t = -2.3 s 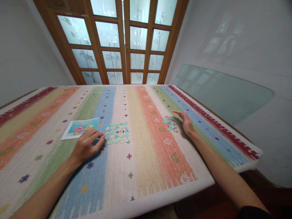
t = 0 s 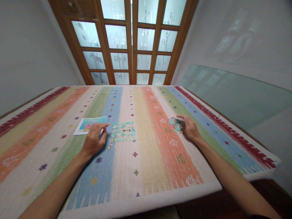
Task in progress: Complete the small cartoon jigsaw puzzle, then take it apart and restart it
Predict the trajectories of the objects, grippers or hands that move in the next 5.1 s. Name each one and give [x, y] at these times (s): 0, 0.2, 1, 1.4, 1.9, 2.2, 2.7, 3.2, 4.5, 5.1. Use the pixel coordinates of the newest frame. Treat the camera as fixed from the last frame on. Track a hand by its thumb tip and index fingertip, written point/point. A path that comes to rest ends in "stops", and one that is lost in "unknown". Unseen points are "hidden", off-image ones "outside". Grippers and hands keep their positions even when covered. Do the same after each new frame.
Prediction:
pale turquoise puzzle piece: hidden hidden hidden hidden hidden hidden [132, 126] [132, 126] [145, 139] [147, 143]
left hand: [105, 130]/[110, 126] [106, 130]/[110, 127] [107, 130]/[111, 127] [107, 130]/[112, 127] [108, 131]/[114, 127] [108, 132]/[113, 130] [110, 134]/[113, 136] [110, 134]/[114, 137] [115, 137]/[118, 139] [114, 137]/[118, 139]
right hand: [184, 117]/[176, 118] [184, 116]/[178, 115] [182, 117]/[178, 115] [181, 118]/[177, 117] [160, 121]/[158, 121] [143, 126]/[141, 127] [138, 120]/[136, 121] [135, 126]/[131, 128] [146, 140]/[146, 139] [149, 145]/[148, 142]

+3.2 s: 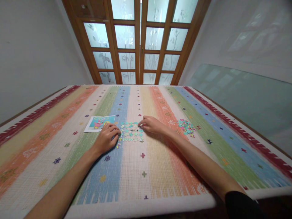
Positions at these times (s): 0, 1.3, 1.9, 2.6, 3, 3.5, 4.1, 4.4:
pale turquoise puzzle piece: [139, 127] [153, 140] [155, 144] stops
turquoise puzzle piece with dark markings: hidden [137, 130] [137, 130] hidden hidden [137, 130] [157, 144] [157, 144]
left hand: [118, 133]/[121, 136] [123, 137]/[126, 139] [122, 136]/[126, 138] [122, 136]/[125, 138] [122, 136]/[125, 137] [121, 135]/[125, 137] [149, 156]/[154, 149] [153, 159]/[157, 146]
right hand: [142, 126]/[138, 128] [154, 142]/[154, 140] [157, 146]/[156, 144] [132, 130]/[133, 130] [132, 131]/[132, 131] [136, 128]/[136, 128] [158, 142]/[157, 144] [158, 143]/[156, 144]

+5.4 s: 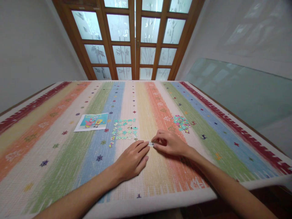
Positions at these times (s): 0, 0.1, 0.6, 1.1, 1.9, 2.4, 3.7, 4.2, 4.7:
puzzle piece with black patch: [130, 128] [130, 128] [130, 128] [130, 128] [130, 125] [142, 131] [155, 144] stops
right hand: [154, 144]/[153, 144] [154, 145]/[153, 145] [154, 145]/[153, 145] [144, 133]/[141, 134] [131, 128]/[128, 128] [143, 129]/[141, 130] [156, 143]/[154, 144] stops

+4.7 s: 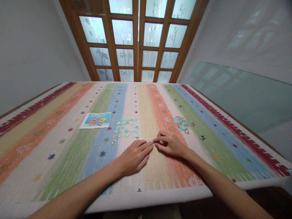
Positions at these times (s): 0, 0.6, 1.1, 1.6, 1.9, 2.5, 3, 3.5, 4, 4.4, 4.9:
yellow patterned puzzle piece: [114, 141] [114, 141] [114, 141] [115, 143] [119, 145] stops
yellow and turquoise puzzle piece: [115, 136] hidden hidden hidden hidden [115, 136] [115, 138] [134, 142] [146, 147] stops
left hand: [149, 156]/[156, 148] [111, 137]/[117, 135] [111, 141]/[115, 142] [114, 143]/[115, 144] [119, 147]/[115, 146] [113, 138]/[117, 137] [115, 140]/[115, 138] [133, 143]/[130, 145] [144, 148]/[143, 149] stops
right hand: [156, 144]/[152, 143] [156, 144]/[153, 144] [156, 144]/[152, 143] [156, 144]/[153, 144] [156, 144]/[153, 144] [156, 144]/[153, 144] [156, 144]/[153, 144] [156, 144]/[153, 144] [154, 148]/[150, 148] [154, 149]/[151, 148] [153, 149]/[148, 148]

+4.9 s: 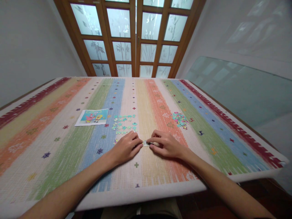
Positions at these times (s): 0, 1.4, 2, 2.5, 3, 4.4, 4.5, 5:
yellow patterned puzzle piece: [116, 141] [122, 143] [138, 144] [139, 144] stops
yellow and pink puzzle piece: [114, 143] hidden hidden hidden hidden [140, 144] stops
left hand: [143, 145]/[143, 147] [121, 145]/[120, 142] [138, 145]/[137, 144] [139, 145]/[137, 146] [139, 144]/[139, 145] [141, 145]/[141, 146] stops

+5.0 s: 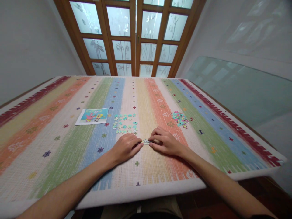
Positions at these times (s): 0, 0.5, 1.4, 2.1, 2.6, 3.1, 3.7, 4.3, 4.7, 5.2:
left hand: [143, 144]/[142, 144] [134, 135]/[134, 133] [131, 132]/[131, 132] [116, 125]/[117, 125] [112, 124]/[114, 124] [113, 129]/[115, 128] [115, 126]/[116, 126] [118, 122]/[121, 120] [115, 122]/[118, 119] [112, 125]/[116, 124]
right hand: [150, 144]/[149, 143] [151, 145]/[148, 143] [151, 144]/[148, 143] [151, 142]/[149, 143] [150, 139]/[150, 142] stops

